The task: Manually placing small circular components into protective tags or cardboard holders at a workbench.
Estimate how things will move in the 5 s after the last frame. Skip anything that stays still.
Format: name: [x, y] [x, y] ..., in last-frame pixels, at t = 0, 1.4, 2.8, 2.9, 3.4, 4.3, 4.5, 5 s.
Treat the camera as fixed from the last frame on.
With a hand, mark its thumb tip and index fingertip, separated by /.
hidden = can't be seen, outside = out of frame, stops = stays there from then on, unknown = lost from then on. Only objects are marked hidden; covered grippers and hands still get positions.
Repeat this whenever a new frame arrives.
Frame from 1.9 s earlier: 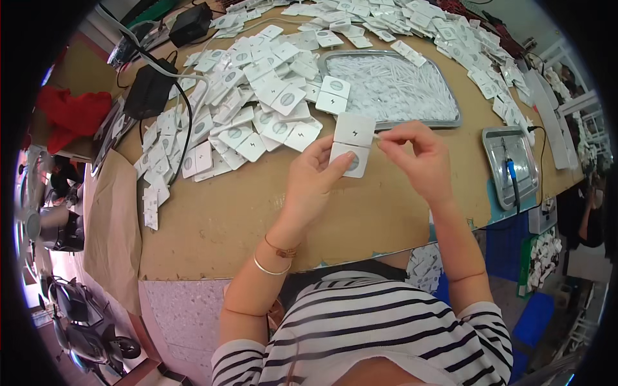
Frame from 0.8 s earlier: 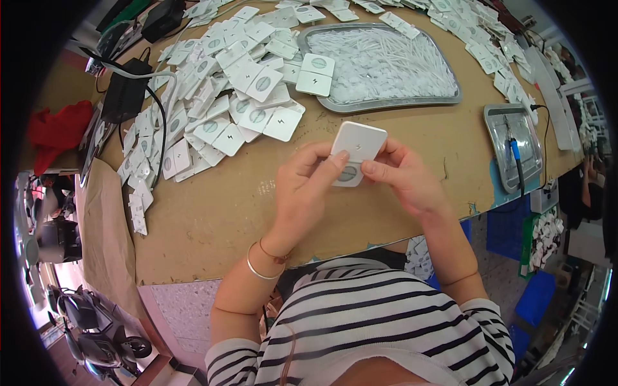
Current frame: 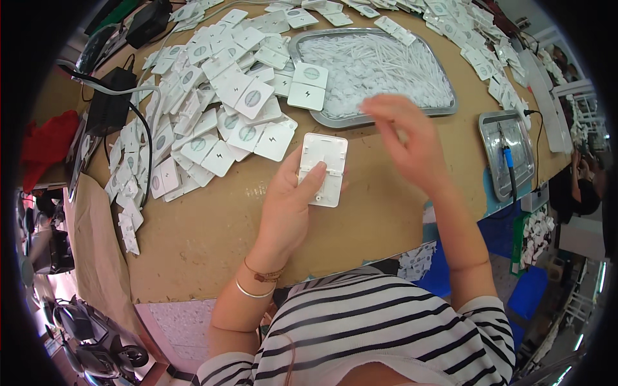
white two-panel plastic tag: [322, 170] [325, 169] [356, 183] [360, 183] [446, 148] [447, 141] stops
white two-panel plastic tag: [263, 137] [263, 137] [263, 137] [263, 137] [275, 136] [338, 157] [346, 160] [349, 161]
left hand: [323, 160]/[330, 148] [329, 161]/[326, 146] [359, 189]/[354, 170] [360, 188]/[353, 168] [276, 160]/[270, 125] [342, 154]/[336, 130] [354, 167]/[345, 131] [356, 173]/[345, 138]
right hand: [375, 128]/[364, 118] [360, 174]/[362, 167] [370, 165]/[380, 151] [372, 166]/[380, 149] [452, 139]/[450, 131] [397, 127]/[392, 118] [369, 159]/[365, 150] [374, 170]/[373, 160]

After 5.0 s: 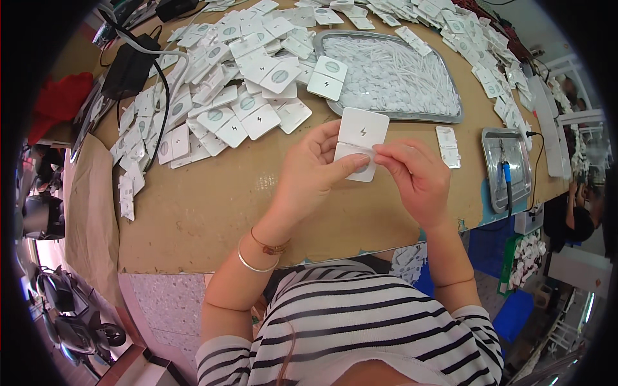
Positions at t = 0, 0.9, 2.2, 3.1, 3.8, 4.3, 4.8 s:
white two-panel plastic tag: [360, 144] [369, 148] [332, 126] [313, 131] [353, 142] [361, 151] [386, 165]
left hand: [365, 158]/[356, 127] [354, 149]/[360, 146] [318, 123]/[334, 127] [315, 126]/[337, 128] [333, 125]/[366, 138] [347, 138]/[371, 152] [374, 160]/[362, 169]
right hand: [381, 159]/[381, 148] [378, 156]/[380, 160] [376, 76]/[375, 69] [364, 119]/[357, 107] [386, 141]/[383, 133] [370, 141]/[376, 134] [384, 152]/[391, 138]

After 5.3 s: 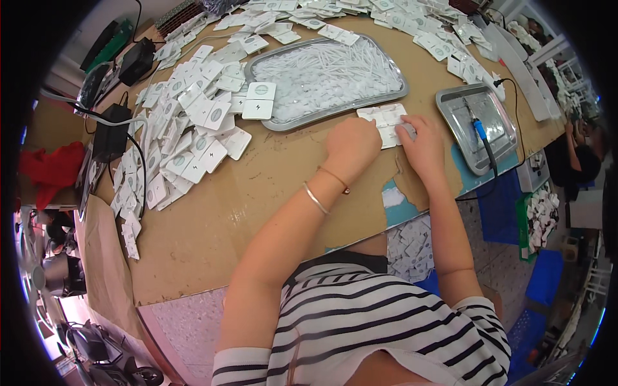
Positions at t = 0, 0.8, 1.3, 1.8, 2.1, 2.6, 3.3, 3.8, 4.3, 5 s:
white two-panel plastic tag: [259, 100] [266, 87] [256, 128] [275, 125] [274, 127] [278, 132] [282, 131] [279, 142] [245, 136] [248, 138]
left hand: [376, 124]/[362, 140] [250, 72]/[255, 72] [260, 125]/[262, 116] [279, 135]/[279, 119] [278, 137]/[279, 122] [275, 140]/[280, 130] [280, 149]/[281, 136] [256, 139]/[277, 130] [253, 137]/[262, 123] [259, 134]/[268, 122]
right hand: [401, 129]/[405, 120] [343, 70]/[345, 65] [323, 88]/[321, 82] [299, 127]/[294, 119] [301, 134]/[296, 125] [298, 131]/[302, 133] [303, 138]/[304, 134] [309, 144]/[300, 135] [317, 88]/[316, 84] [317, 76]/[315, 72]

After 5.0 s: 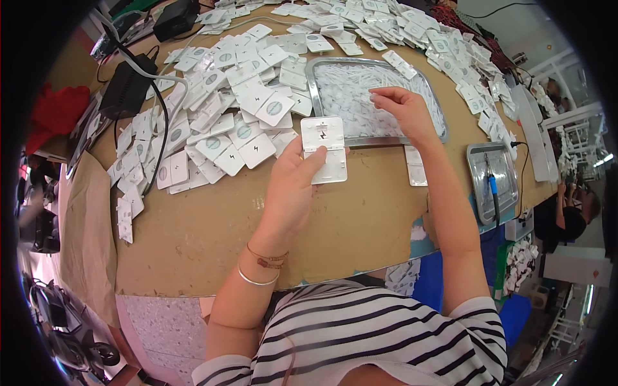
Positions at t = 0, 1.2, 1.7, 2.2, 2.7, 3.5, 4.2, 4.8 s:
white two-panel plastic tag: [324, 150] [357, 165] [400, 167] stops
white two-panel plastic tag: [265, 103] [265, 103] [265, 103] [268, 95] [307, 126] [339, 154] [306, 136] [299, 142]
left hand: [324, 145]/[330, 133] [346, 165]/[340, 164] [391, 164]/[371, 171] [263, 115]/[257, 88] [320, 136]/[293, 114] [329, 152]/[331, 149] [306, 136]/[308, 136] [316, 146]/[314, 143]
right hand: [376, 99]/[373, 94] [363, 150]/[373, 135] [432, 156]/[433, 150] [394, 104]/[397, 98] [383, 108]/[379, 104] [349, 154]/[354, 160] [362, 102]/[364, 97] [366, 93]/[365, 94]

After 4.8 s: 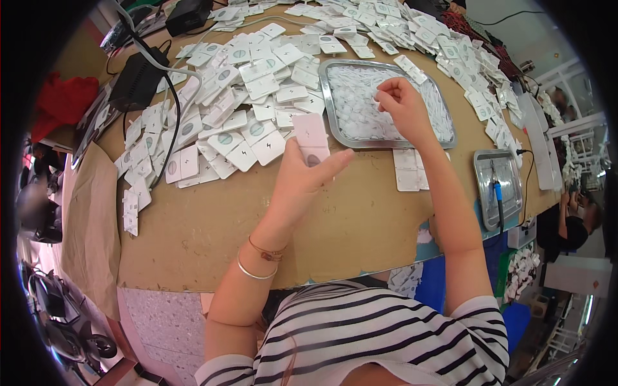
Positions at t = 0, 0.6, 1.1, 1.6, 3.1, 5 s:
white two-panel plastic tag: [312, 141] [351, 167] [361, 174] [391, 172] [378, 183] [378, 183]
white two-panel plastic tag: [264, 139] [264, 139] [264, 139] [264, 139] [341, 149] [326, 159]
left hand: [328, 146]/[326, 143] [351, 169]/[370, 169] [352, 169]/[345, 178] [372, 164]/[353, 168] [332, 142]/[343, 146] [321, 152]/[346, 146]
right hand: [378, 96]/[376, 97] [360, 154]/[364, 153] [373, 155]/[376, 145] [419, 148]/[418, 144] [359, 147]/[363, 143] [355, 145]/[347, 133]

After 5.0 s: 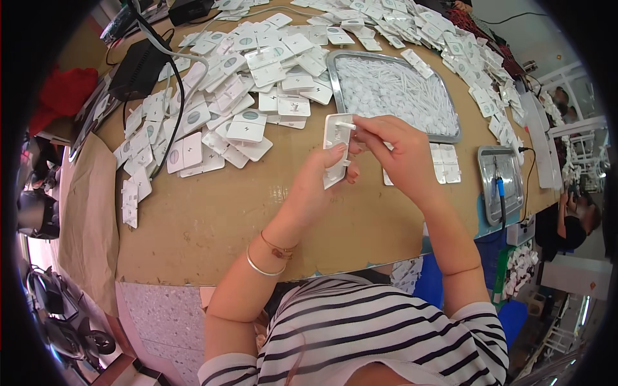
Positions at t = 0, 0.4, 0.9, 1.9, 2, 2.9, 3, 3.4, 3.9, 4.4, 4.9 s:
white two-panel plastic tag: [337, 150] [345, 153] [352, 158] [348, 161] [349, 162] [352, 166] [352, 164] [356, 167] [362, 169] [372, 157] [358, 171]
left hand: [334, 142]/[357, 138] [351, 146]/[366, 149] [360, 161]/[367, 171] [347, 157]/[351, 156] [348, 158]/[352, 157] [350, 164]/[354, 172] [350, 162]/[356, 165] [355, 166]/[363, 160] [362, 176]/[363, 172] [370, 162]/[355, 153] [353, 171]/[344, 175]
right hand: [366, 137]/[358, 124] [379, 141]/[375, 132] [360, 151]/[367, 145] [360, 153]/[370, 146] [361, 153]/[371, 146] [368, 163]/[369, 156] [376, 171]/[382, 169] [377, 163]/[381, 156] [370, 160]/[378, 142] [386, 166]/[379, 162] [373, 174]/[371, 174]

